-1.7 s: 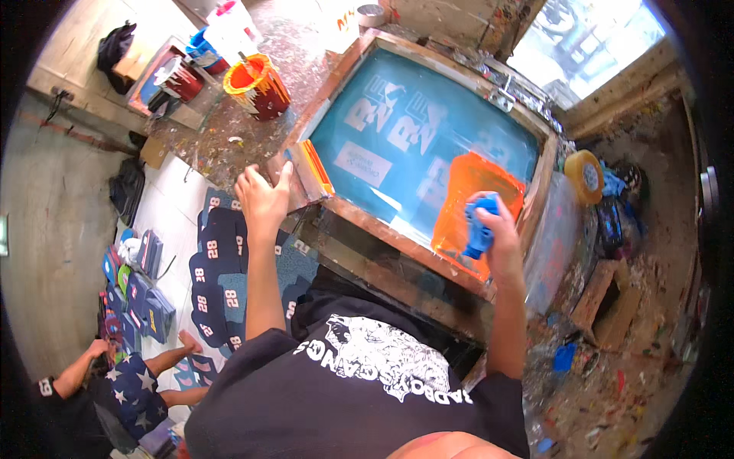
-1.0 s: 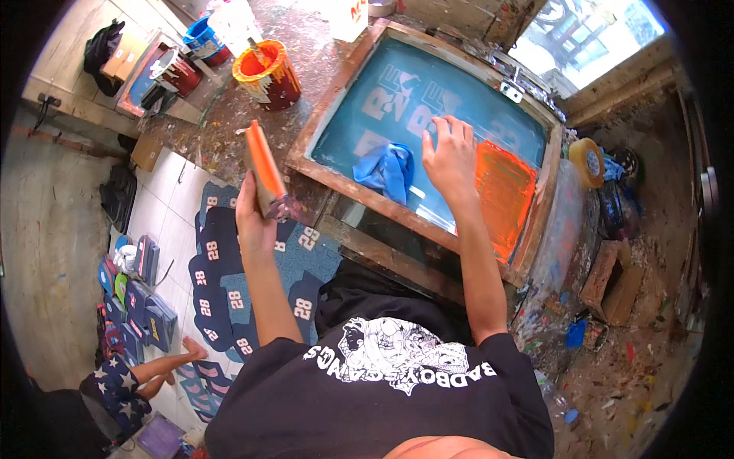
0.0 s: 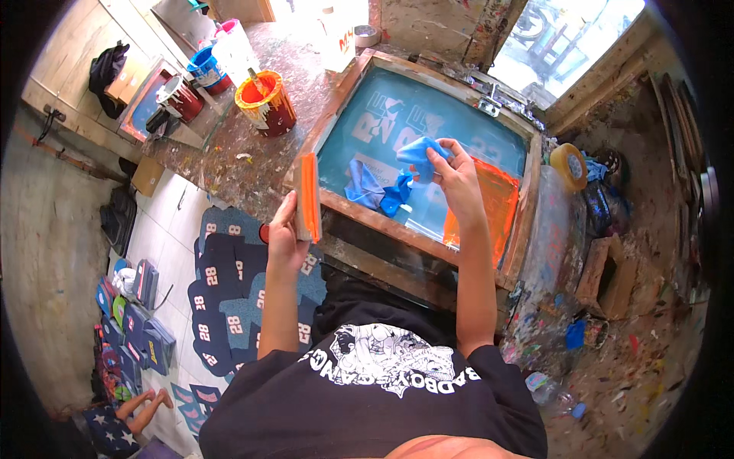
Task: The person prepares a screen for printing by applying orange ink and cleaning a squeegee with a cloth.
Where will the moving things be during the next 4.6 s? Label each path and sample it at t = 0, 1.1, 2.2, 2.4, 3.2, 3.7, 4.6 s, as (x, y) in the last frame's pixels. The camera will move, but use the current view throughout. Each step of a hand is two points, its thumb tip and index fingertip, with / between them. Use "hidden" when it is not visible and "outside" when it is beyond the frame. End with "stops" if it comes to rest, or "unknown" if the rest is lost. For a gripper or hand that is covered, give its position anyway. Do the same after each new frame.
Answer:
wooden squeegee with orange blade: (306, 197) (342, 189) (344, 187) (336, 186) (287, 187) (251, 199) (207, 220)
light blue cloth strip: (421, 155) (410, 146) (360, 144) (351, 147) (329, 193) (302, 194) (288, 220)
left hand: (286, 194)/(303, 191) (318, 184)/(333, 180) (334, 181)/(328, 179) (325, 181)/(320, 180) (273, 187)/(272, 189) (234, 209)/(240, 204) (193, 234)/(200, 230)
right hand: (431, 154)/(429, 146) (409, 152)/(405, 142) (363, 155)/(364, 145) (355, 157)/(357, 149) (327, 199)/(329, 193) (308, 180)/(300, 183) (289, 211)/(278, 209)

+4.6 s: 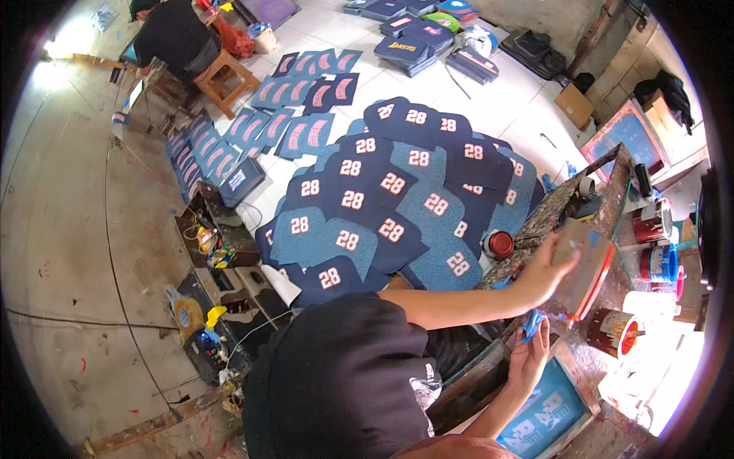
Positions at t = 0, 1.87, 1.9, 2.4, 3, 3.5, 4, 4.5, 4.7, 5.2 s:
wooden squeegee with orange blade: (580, 270) (561, 363) (560, 365) (545, 365) (563, 356) (549, 380) (543, 402) (539, 423) (539, 435) (549, 453)
light blue rag: (517, 396) (517, 396) (517, 396) (517, 396) (519, 393) (558, 418) (568, 433) outside outside outside
left hand: (578, 252)/(571, 245) (563, 357)/(566, 348) (563, 357)/(566, 348) (542, 361)/(550, 346) (569, 345)/(564, 354) (548, 384)/(535, 392) (570, 395)/(558, 401) (567, 434)/(559, 420) (562, 445)/(553, 432) outside/(553, 449)

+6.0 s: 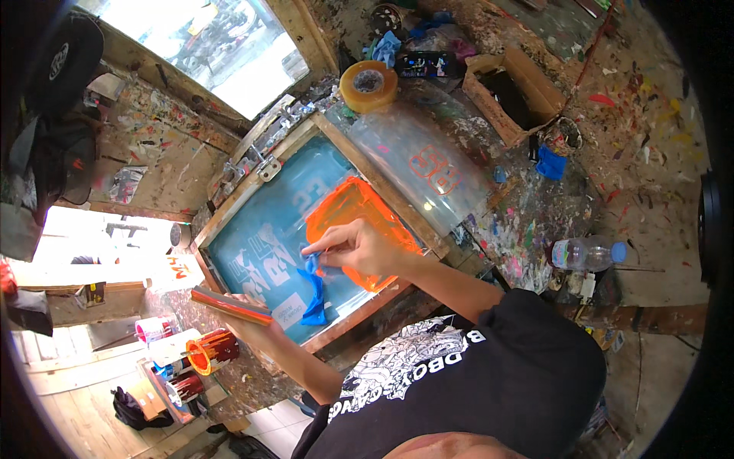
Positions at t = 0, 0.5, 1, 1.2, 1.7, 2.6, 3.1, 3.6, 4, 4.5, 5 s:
wooden squeegee with orange blade: (232, 308) (258, 307) (270, 298) (272, 296) (279, 297) (288, 299) (316, 282) (318, 267) (297, 258) (273, 248) (254, 256)
light blue rag: (312, 262) (335, 237) (349, 243) (348, 242) (345, 240) (331, 254) (329, 228) (283, 235) (292, 245) (297, 225) (289, 274)
left hand: (221, 304)/(223, 292) (238, 312)/(242, 297) (244, 299)/(257, 282) (244, 297)/(256, 280) (251, 298)/(267, 282) (259, 297)/(275, 286) (284, 263)/(313, 262) (286, 244)/(327, 243) (256, 247)/(289, 237) (240, 239)/(261, 250) (226, 253)/(245, 260)
right hand: (323, 262)/(309, 256) (347, 245)/(341, 235) (353, 248)/(343, 240) (353, 246)/(343, 238) (345, 252)/(344, 245) (338, 257)/(326, 248) (330, 234)/(323, 219) (288, 239)/(286, 223) (292, 253)/(295, 244) (304, 230)/(297, 215) (302, 267)/(283, 261)

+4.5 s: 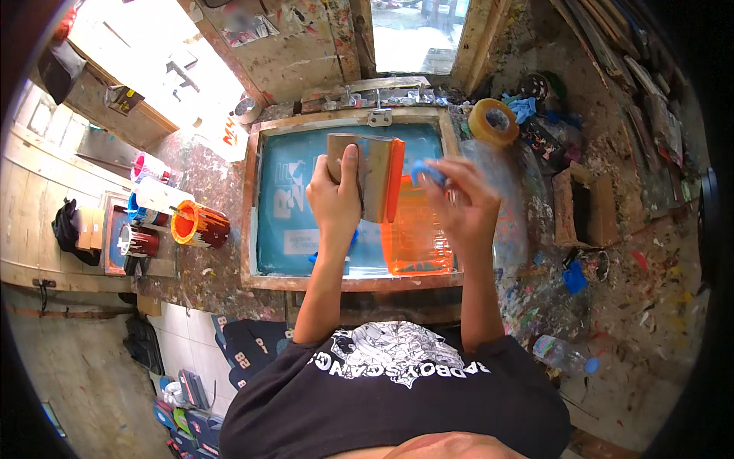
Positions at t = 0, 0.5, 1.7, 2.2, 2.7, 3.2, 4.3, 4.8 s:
wooden squeegee with orange blade: (366, 177) (343, 170) (335, 187) (331, 185) (331, 193) (329, 191) (345, 227) (343, 221)
light blue rag: (428, 173) (374, 205) (366, 201) (401, 178) (379, 206) (381, 241) (390, 210) (388, 221)
left hand: (350, 147)/(348, 171) (325, 148)/(327, 168) (318, 165)/(326, 172) (297, 161)/(316, 156) (298, 165)/(326, 166) (294, 161)/(323, 166) (311, 190)/(342, 203) (309, 187)/(340, 194)
right hand: (422, 181)/(427, 166) (382, 209)/(376, 192) (377, 213)/(376, 193) (393, 192)/(400, 167) (373, 215)/(377, 198) (377, 252)/(378, 238) (386, 229)/(382, 207) (383, 234)/(380, 217)

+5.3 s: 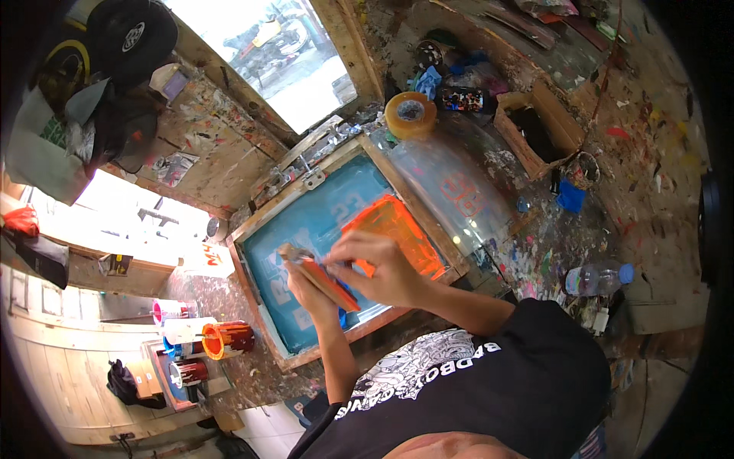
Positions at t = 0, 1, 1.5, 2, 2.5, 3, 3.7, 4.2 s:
wooden squeegee with orange blade: (319, 277) (309, 271) (305, 275) (332, 274) (332, 261) (329, 272) (310, 266) (303, 276)
light blue rag: (334, 264) (340, 287) (354, 298) (344, 233) (312, 268) (314, 240) (327, 243) (332, 255)
left hand: (281, 266)/(309, 259) (280, 260)/(306, 259) (273, 260)/(298, 259) (326, 253)/(352, 251) (333, 257)/(348, 243) (312, 250)/(340, 251) (293, 248)/(312, 261) (290, 260)/(301, 271)
right hand: (334, 276)/(324, 266) (348, 292)/(339, 284) (360, 292)/(352, 285) (344, 238)/(331, 227) (321, 276)/(309, 264) (317, 248)/(310, 240) (331, 246)/(324, 239) (331, 263)/(325, 255)

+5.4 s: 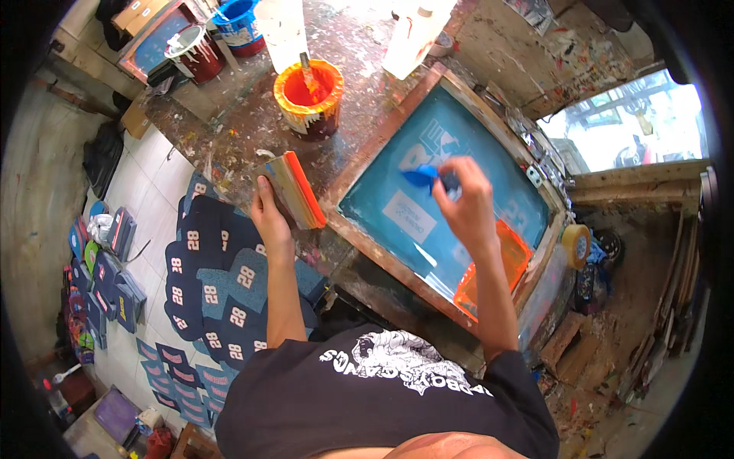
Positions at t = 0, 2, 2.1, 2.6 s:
wooden squeegee with orange blade: (290, 190) (298, 150) stops
light blue rag: (447, 181) (394, 59) stops
darker blue rag: (422, 177) (378, 75) stops
orange ink-covered tape sheet: (493, 272) (503, 302) (505, 303) (532, 340)
left hand: (257, 179)/(276, 176) (430, 247)/(423, 221) stops
right hand: (438, 181)/(445, 171) (513, 334)/(520, 334) (513, 337)/(520, 339) (546, 380)/(558, 387)

